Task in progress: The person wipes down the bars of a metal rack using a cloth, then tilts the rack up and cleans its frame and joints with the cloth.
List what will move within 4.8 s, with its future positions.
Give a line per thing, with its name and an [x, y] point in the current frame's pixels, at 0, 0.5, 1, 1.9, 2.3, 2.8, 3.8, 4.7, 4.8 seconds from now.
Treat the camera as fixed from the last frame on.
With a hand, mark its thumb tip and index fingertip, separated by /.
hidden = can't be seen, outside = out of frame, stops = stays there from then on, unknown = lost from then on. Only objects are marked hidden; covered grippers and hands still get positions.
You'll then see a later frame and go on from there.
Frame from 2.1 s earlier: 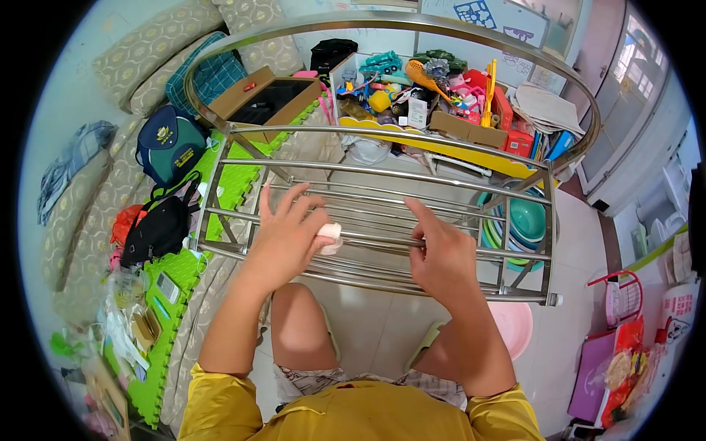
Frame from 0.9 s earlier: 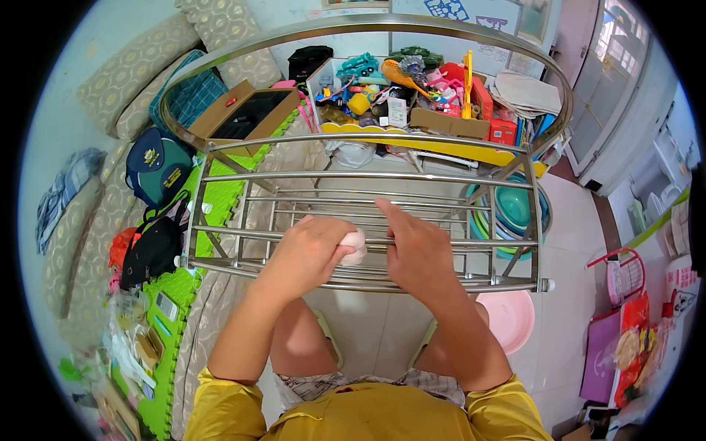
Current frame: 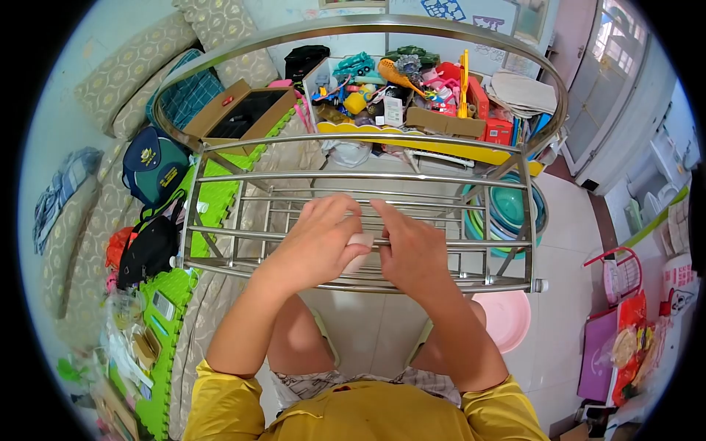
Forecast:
stainless steel rack: [357, 193] [355, 194] [351, 193] [325, 190] [332, 192] [328, 195] [323, 190] [349, 191] [354, 191]
small white cloth: [359, 249] [360, 243] [321, 241] [307, 238] [336, 240] [345, 243] [278, 242] [360, 243] [376, 242]
left hand: [363, 251]/[359, 231] [360, 253]/[356, 237] [313, 255]/[314, 235] [287, 242]/[276, 230] [288, 244]/[272, 229] [277, 253]/[288, 225] [261, 253]/[242, 191] [272, 248]/[275, 199] [277, 247]/[284, 204]
right hand: [384, 247]/[377, 203] [385, 248]/[376, 202] [386, 247]/[375, 208] [321, 247]/[308, 231] [344, 247]/[331, 230] [359, 251]/[351, 238] [287, 249]/[276, 226] [369, 249]/[361, 229] [386, 249]/[377, 227]

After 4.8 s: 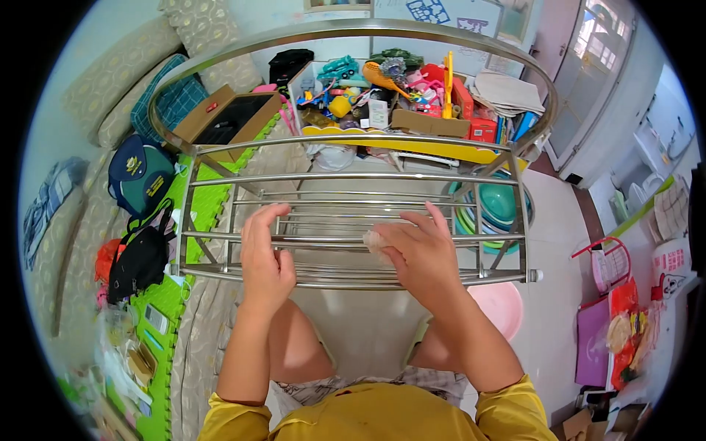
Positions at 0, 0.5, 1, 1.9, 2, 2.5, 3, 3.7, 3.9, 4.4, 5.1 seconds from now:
small white cloth: [375, 243] [403, 241] [393, 243] [416, 240] [417, 241] [363, 248] [390, 246] [379, 246] [356, 244] [383, 248] [361, 239]
left hand: [275, 252]/[283, 208] [345, 244]/[351, 233] [347, 243]/[352, 234] [348, 242]/[344, 235] [348, 243]/[344, 236] [344, 247]/[340, 241] [343, 246]/[341, 237] stops
right hand: [385, 249]/[376, 228] [409, 251]/[405, 230] [406, 247]/[399, 231] [422, 248]/[422, 230] [432, 248]/[424, 228] [366, 253]/[366, 238] [394, 253]/[393, 235] [385, 252]/[383, 237] [363, 250]/[363, 237] [388, 247]/[386, 236] [359, 242]/[349, 226]

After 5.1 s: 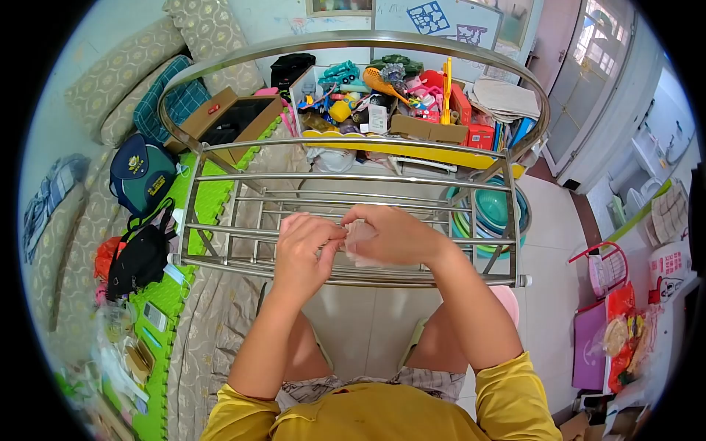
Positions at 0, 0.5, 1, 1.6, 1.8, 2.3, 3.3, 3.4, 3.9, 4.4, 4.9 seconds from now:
small white cloth: [359, 239] [357, 234] [404, 237] [369, 238] [351, 238] [369, 236] [355, 233] [350, 234] [347, 236] [363, 236] [395, 237]
right hand: [357, 242]/[347, 226] [366, 244]/[358, 231] [405, 246]/[403, 231] [375, 243]/[374, 240] [357, 242]/[354, 239] [370, 247]/[370, 236] [362, 241]/[360, 232] [355, 242]/[353, 232] [351, 246]/[348, 239] [368, 248]/[369, 236] [400, 245]/[395, 236]

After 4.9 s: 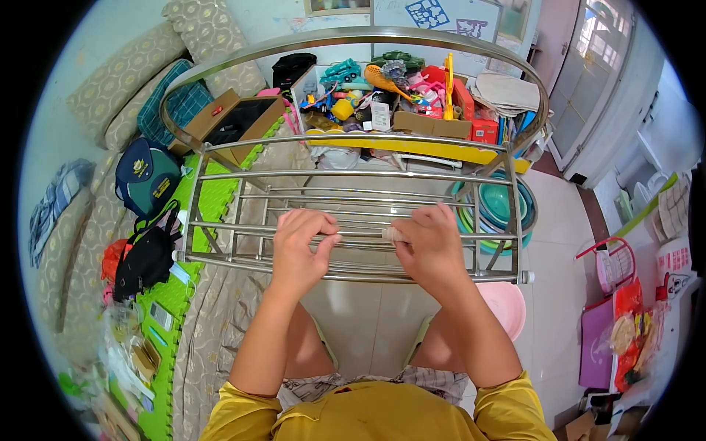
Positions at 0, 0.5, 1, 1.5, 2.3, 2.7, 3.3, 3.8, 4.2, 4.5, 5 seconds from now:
stainless steel rack: [353, 190] [350, 189] [351, 189] [356, 190] [351, 188] [353, 189] [369, 191] [366, 185] [362, 186] [370, 186] [379, 186]
small white cloth: [393, 234] [361, 231] [343, 233] [381, 233] [342, 233] [371, 232] [411, 238] [453, 232] [439, 233] [407, 227] [446, 234]
left hand: [335, 237]/[329, 234] [332, 236]/[328, 234] [335, 236]/[329, 233] [332, 236]/[329, 231] [334, 236]/[331, 232] [333, 237]/[329, 234] [392, 241]/[390, 234] [390, 231]/[386, 226] [391, 234]/[387, 230] [388, 236]/[386, 230] [385, 235]/[386, 229]
right hand: [398, 242]/[393, 233] [367, 242]/[363, 234] [353, 238]/[347, 226] [389, 240]/[380, 227] [353, 240]/[347, 231] [377, 241]/[373, 230] [417, 245]/[420, 233] [456, 243]/[461, 225] [443, 243]/[444, 226] [408, 242]/[406, 226] [448, 243]/[450, 230]

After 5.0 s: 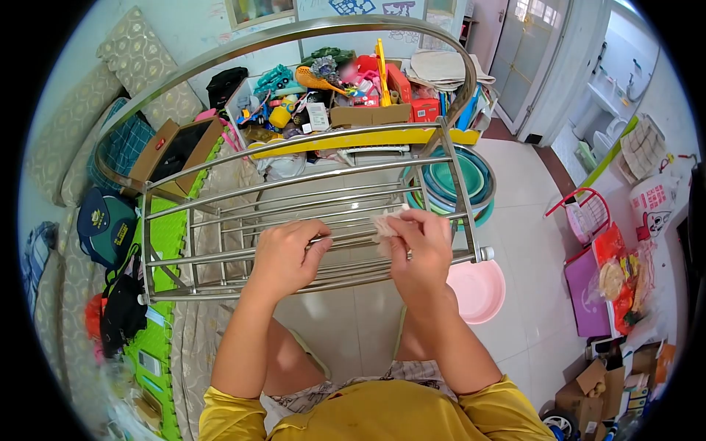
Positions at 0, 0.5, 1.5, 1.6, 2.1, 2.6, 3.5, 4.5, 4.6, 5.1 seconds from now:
small white cloth: [387, 227] [362, 230] [383, 234] [376, 234] [345, 238] [377, 237] [357, 237] [357, 239] [365, 238] [340, 238]
right hand: [392, 236]/[389, 222] [368, 246]/[363, 231] [387, 244]/[382, 229] [380, 246]/[372, 232] [354, 253]/[348, 237] [385, 228]/[383, 216] [365, 242]/[355, 228] [361, 249]/[350, 224] [368, 245]/[360, 221] [345, 249]/[336, 226]

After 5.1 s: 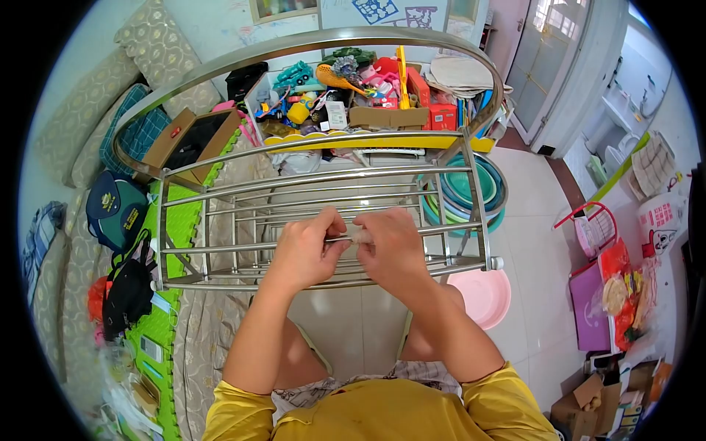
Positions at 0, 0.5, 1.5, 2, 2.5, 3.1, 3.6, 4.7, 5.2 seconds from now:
stainless steel rack: [321, 193] [323, 192] [320, 194] [321, 194] [330, 193] [323, 197] [323, 198] [341, 193] [327, 202]
small white cloth: [360, 235] [362, 235] [377, 235] [362, 237] [398, 232] [369, 238] [361, 238] [419, 229] [398, 245]
left hand: [344, 244]/[337, 231] [343, 241]/[334, 233] [344, 242]/[334, 237] [346, 243]/[337, 235] [343, 242]/[333, 238] [342, 242]/[333, 237] [344, 245]/[336, 236] [417, 238]/[412, 224] [393, 250]/[388, 240]
right hand: [363, 245]/[357, 223] [364, 245]/[361, 221] [379, 240]/[375, 220] [364, 245]/[361, 222] [400, 239]/[400, 216] [371, 244]/[367, 225] [367, 244]/[361, 222] [428, 235]/[421, 206] [412, 243]/[408, 219]

